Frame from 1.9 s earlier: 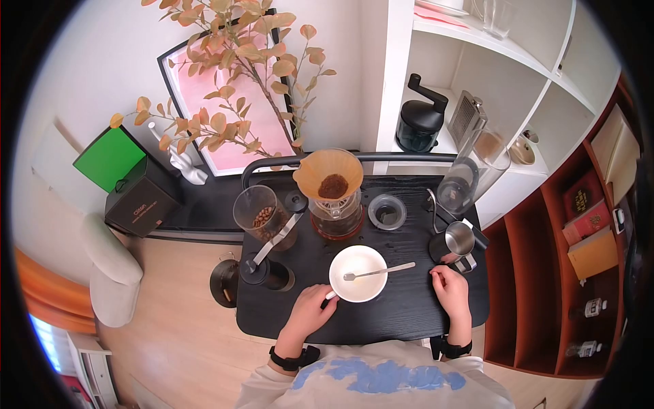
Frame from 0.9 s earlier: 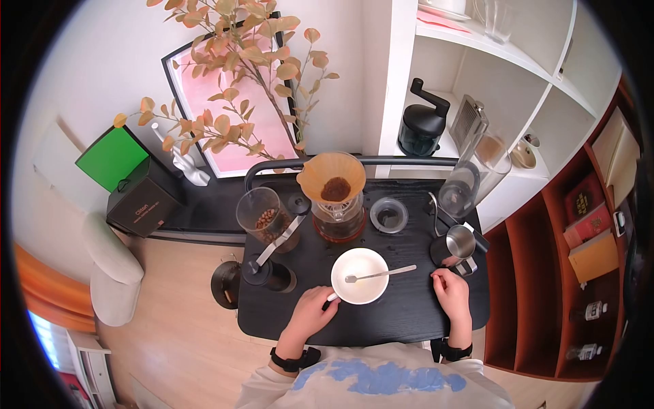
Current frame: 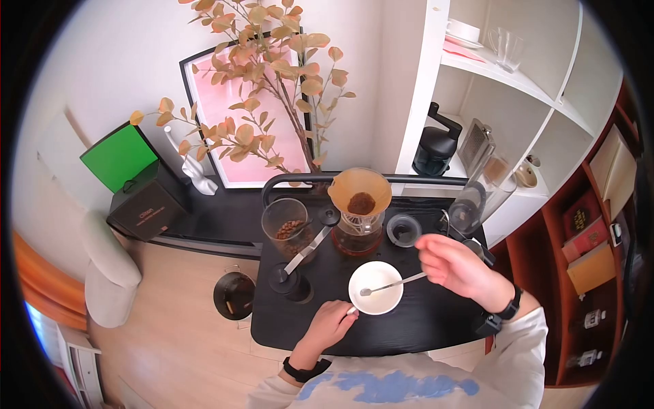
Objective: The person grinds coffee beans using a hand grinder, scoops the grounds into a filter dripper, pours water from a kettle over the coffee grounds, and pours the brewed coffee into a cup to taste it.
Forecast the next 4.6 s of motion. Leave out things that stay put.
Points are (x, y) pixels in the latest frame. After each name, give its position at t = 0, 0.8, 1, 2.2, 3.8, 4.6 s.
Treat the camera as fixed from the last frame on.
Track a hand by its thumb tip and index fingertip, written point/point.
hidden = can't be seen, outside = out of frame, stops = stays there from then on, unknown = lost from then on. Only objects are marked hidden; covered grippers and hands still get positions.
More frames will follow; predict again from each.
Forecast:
glass dripper with brown paper filter: (360, 198) (366, 192) (386, 181) (413, 214) stops
right hand: (431, 243)/(418, 247) (384, 209)/(376, 222) (407, 203)/(397, 217) (419, 232)/(411, 241) (436, 257)/(432, 247) (345, 185)/(351, 196)

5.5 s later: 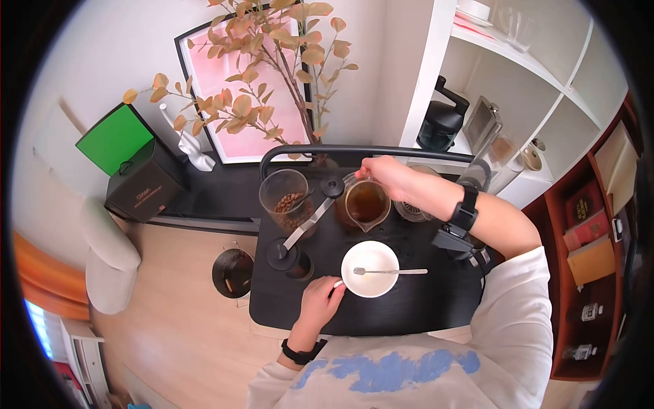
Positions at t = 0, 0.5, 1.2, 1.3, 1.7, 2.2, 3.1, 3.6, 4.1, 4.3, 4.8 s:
right hand: (362, 164)/(361, 172) (374, 178)/(365, 192) (380, 195)/(378, 206) (380, 196)/(378, 207) (383, 203)/(381, 212) (379, 210)/(378, 218) stops

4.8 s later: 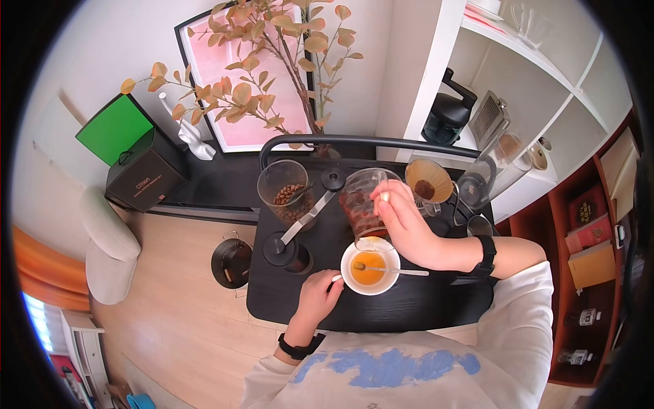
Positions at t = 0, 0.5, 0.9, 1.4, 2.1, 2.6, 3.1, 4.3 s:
glass coffee server: (368, 207) (367, 209) (366, 209) (365, 207) (370, 208) (367, 209) (366, 201) (361, 194)
right hand: (380, 207)/(379, 212) (378, 213)/(377, 217) (376, 217)/(375, 219) (376, 203)/(376, 209) (377, 179)/(373, 192) (362, 170)/(360, 187) (365, 160)/(360, 164) (427, 249)/(414, 236)

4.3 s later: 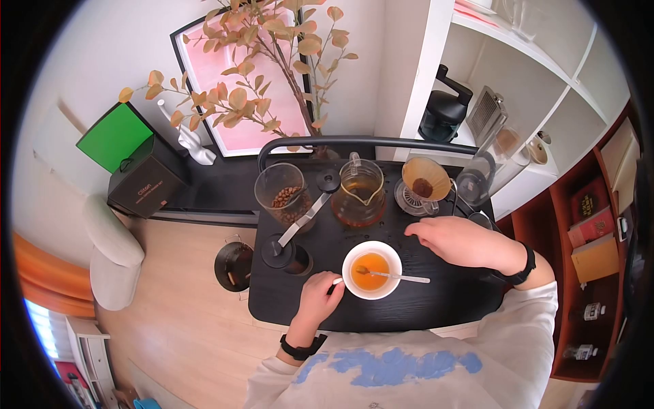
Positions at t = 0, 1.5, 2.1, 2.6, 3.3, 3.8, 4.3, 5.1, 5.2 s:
white cup: (372, 270) (370, 273) (356, 276) (323, 288) (234, 291) (204, 281) (211, 275) (218, 275) (219, 276)
long metal spoon: (393, 276) (402, 260) (402, 269) (390, 263) (386, 252) (397, 246) (399, 244) stops
left hand: (344, 283)/(340, 281) (346, 292)/(343, 300) (328, 293)/(333, 308) (296, 308)/(306, 319) (217, 312)/(229, 323) (197, 293)/(204, 298) (203, 279)/(211, 279) (211, 276)/(218, 279) (212, 276)/(218, 279)
right hand: (425, 248)/(412, 235) (405, 275)/(404, 269) (429, 269)/(426, 269) (442, 245)/(431, 247) (440, 235)/(428, 240) (451, 232)/(440, 235) (456, 233)/(445, 235) (460, 242)/(451, 241) (461, 241)/(452, 241)

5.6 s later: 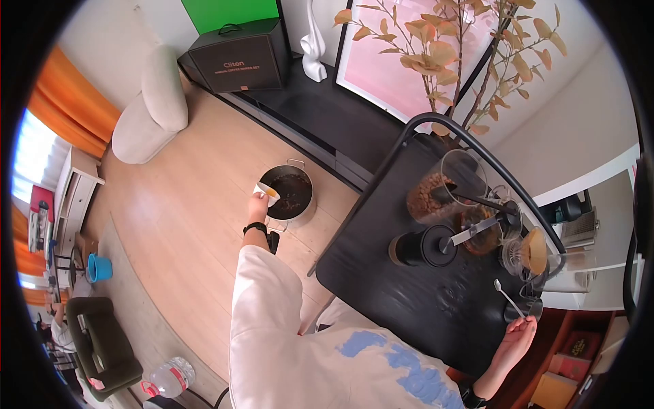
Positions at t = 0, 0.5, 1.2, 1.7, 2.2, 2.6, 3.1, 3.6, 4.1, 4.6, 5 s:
white cup: (267, 193) (264, 192) (258, 203) (253, 213) (414, 299) (448, 306) (460, 306) (460, 305) (460, 305) (465, 308) (474, 307)
long metal spoon: (510, 300) (510, 301) (508, 305) (510, 305) (508, 326) (490, 335) (487, 327) (521, 295) stops
black hand grinder body: (415, 248) (415, 248) (415, 248) (415, 248) (415, 248) (415, 248) (415, 248) (415, 248) (412, 250) (417, 277) (413, 278)
black grinder lid with metal crank: (465, 235) (465, 235) (465, 235) (465, 235) (465, 235) (465, 235) (465, 235) (465, 235) (460, 234) (465, 270) (459, 275)
left hand: (267, 194)/(264, 197) (272, 198)/(269, 198) (249, 202)/(253, 204) (225, 230)/(233, 232) (377, 294)/(375, 307) (424, 307)/(430, 314) (444, 301)/(441, 310) (420, 292)/(418, 285) (428, 262)/(421, 225) (434, 284)/(437, 260) (429, 291)/(427, 259)
right hand: (533, 323)/(527, 318) (532, 323)/(526, 318) (529, 327)/(524, 322) (531, 327)/(526, 321) (530, 346)/(523, 341) (510, 347)/(504, 342) (494, 337)/(494, 329) (499, 344)/(502, 335) (496, 340)/(496, 336) (476, 331)/(475, 313) (475, 320)/(466, 304)

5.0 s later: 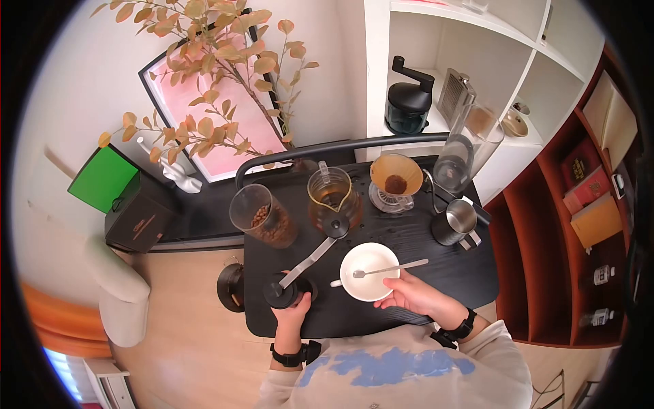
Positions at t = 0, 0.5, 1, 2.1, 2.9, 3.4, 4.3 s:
white cup: (370, 272) (388, 228) stops
black hand grinder body: (293, 291) (294, 292) (331, 302) (355, 310) (360, 313) (353, 297) (346, 299)
black grinder lid with metal crank: (298, 270) (299, 269) (355, 289) (366, 304) (374, 305) (367, 288) (386, 271)
left hand: (311, 292)/(288, 272) (311, 293)/(290, 273) (352, 311)/(337, 284) (368, 325)/(369, 289) (366, 332)/(374, 299) (372, 310)/(356, 276) (362, 316)/(353, 279)
right hand: (384, 279)/(376, 270) (405, 254)/(399, 243) (384, 315)/(374, 303) (352, 321)/(362, 301) (363, 319)/(387, 291) (355, 308)/(382, 285) (377, 287)/(403, 273)

